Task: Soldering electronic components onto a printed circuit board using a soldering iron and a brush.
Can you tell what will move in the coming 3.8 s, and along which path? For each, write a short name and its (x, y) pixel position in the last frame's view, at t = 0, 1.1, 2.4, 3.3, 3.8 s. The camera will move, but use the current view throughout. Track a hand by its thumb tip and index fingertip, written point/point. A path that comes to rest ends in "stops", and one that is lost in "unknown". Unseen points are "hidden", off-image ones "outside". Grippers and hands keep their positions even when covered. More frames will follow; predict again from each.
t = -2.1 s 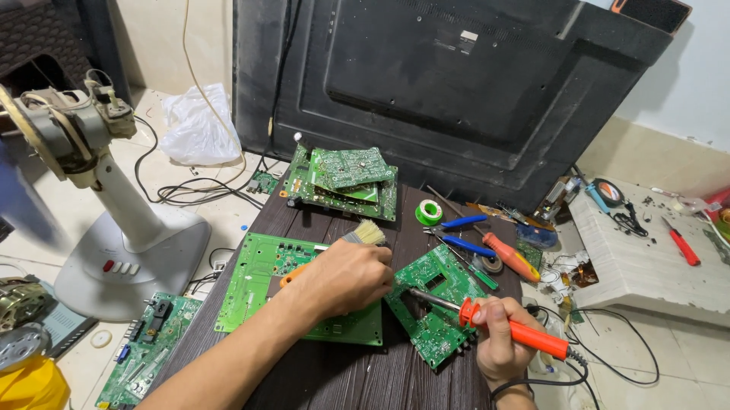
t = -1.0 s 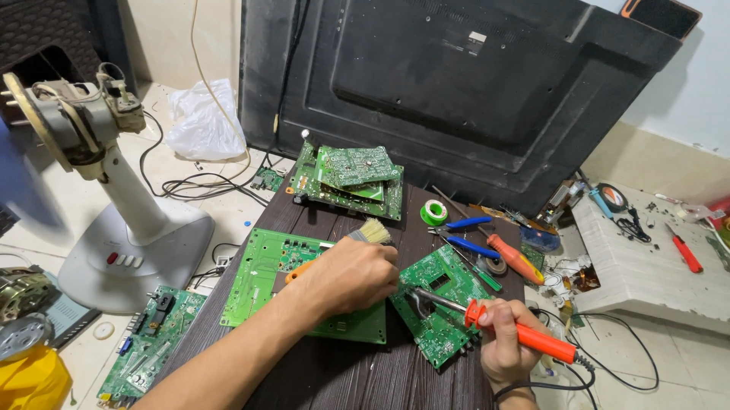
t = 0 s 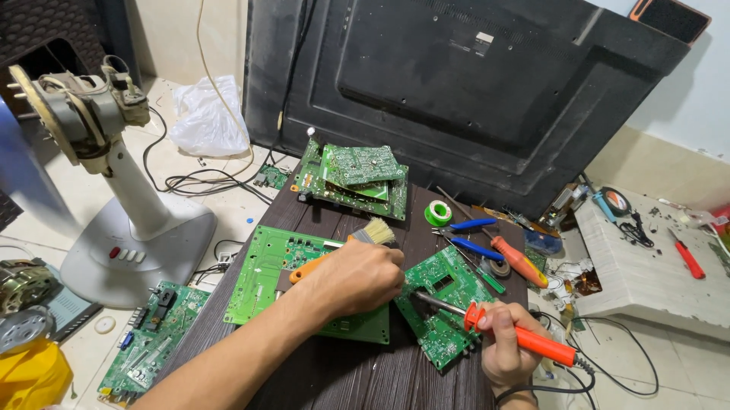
left hand: (397, 279)/(374, 287) (393, 288)/(375, 283) (391, 299)/(377, 293) (389, 283)/(381, 289) (381, 284)/(377, 280)

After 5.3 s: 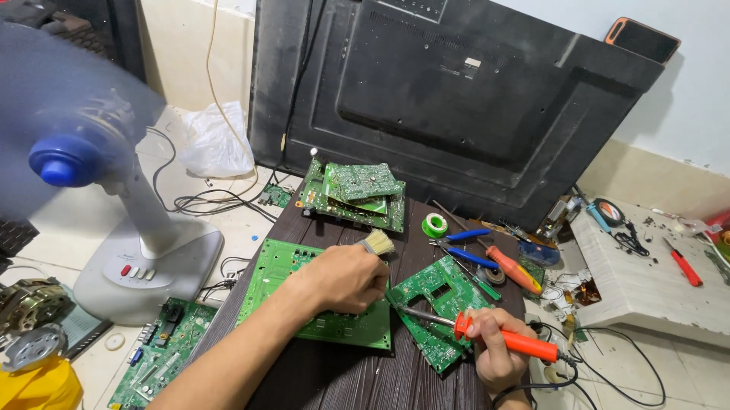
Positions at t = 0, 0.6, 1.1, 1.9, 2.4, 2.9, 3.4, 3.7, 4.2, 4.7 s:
soldering iron with orange-red handle: (477, 331) (476, 331) (476, 332) (477, 331) (497, 322) (488, 318) stops
thin piece of solder wire: (390, 298) (391, 299) (389, 296) (389, 293) (391, 273) (361, 244) (332, 217) stops
left hand: (369, 287)/(369, 295) (378, 293)/(373, 293) (369, 286)/(364, 288) (373, 277)/(359, 278) (382, 270)/(376, 271) (381, 255)/(369, 256) (380, 251)/(366, 251) stops
right hand: (490, 318)/(473, 334) (489, 318)/(473, 333) (491, 322)/(474, 335) (493, 321)/(476, 336) (510, 313)/(492, 329) (499, 306)/(479, 322) stops

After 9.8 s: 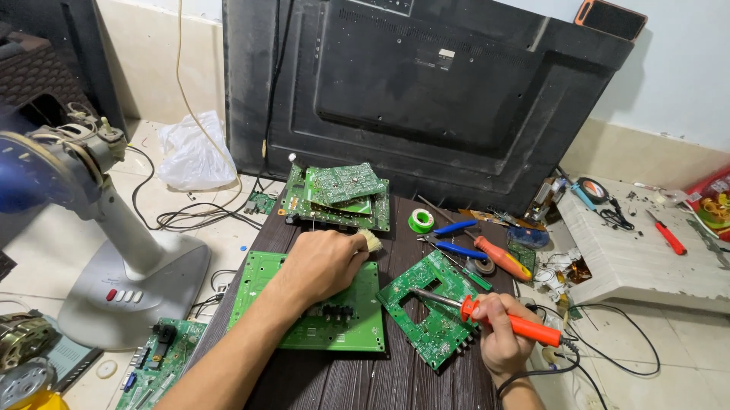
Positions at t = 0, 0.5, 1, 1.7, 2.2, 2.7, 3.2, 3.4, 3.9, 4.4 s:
soldering iron with orange-red handle: (484, 313) (484, 313) (482, 314) (482, 313) (481, 315) (480, 315) (478, 312) (466, 310) stops
thin piece of solder wire: (314, 225) (313, 226) hidden hidden hidden hidden hidden (377, 271) stops
left hand: (364, 252)/(350, 255) (364, 252)/(349, 255) (365, 253)/(349, 257) (365, 252)/(350, 256) (365, 253)/(349, 256) (364, 253)/(349, 256) (365, 253)/(349, 259) (369, 264)/(358, 271) (372, 272)/(361, 276) (371, 271)/(359, 278)
right hand: (496, 301)/(478, 319) (494, 301)/(479, 317) (495, 302)/(479, 318) (494, 304)/(478, 319) (493, 305)/(476, 320) (491, 304)/(474, 318) (488, 303)/(473, 318) (475, 302)/(460, 316) stops

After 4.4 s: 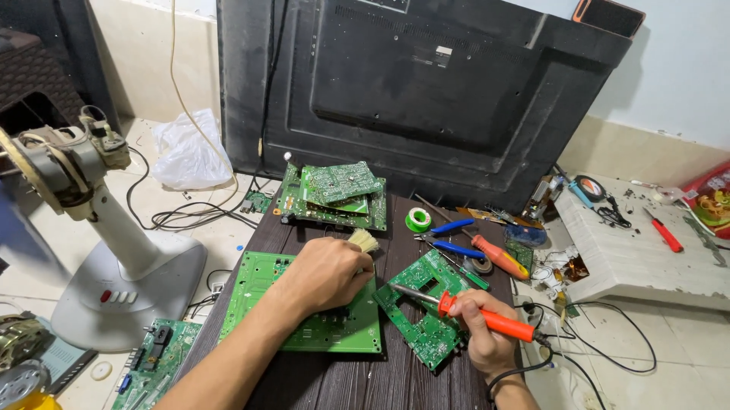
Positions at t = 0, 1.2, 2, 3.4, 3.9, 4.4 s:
soldering iron with orange-red handle: (460, 309) (504, 292) (523, 385) (495, 379) hidden hidden
thin piece of solder wire: (375, 277) hidden hidden hidden (434, 320) (374, 272)
left hand: (368, 271)/(355, 278) (382, 267)/(375, 264) (402, 340)/(387, 344) unknown
right hand: (467, 301)/(453, 313) (511, 290)/(498, 294) (510, 407)/(501, 391) outside/(481, 402) unknown

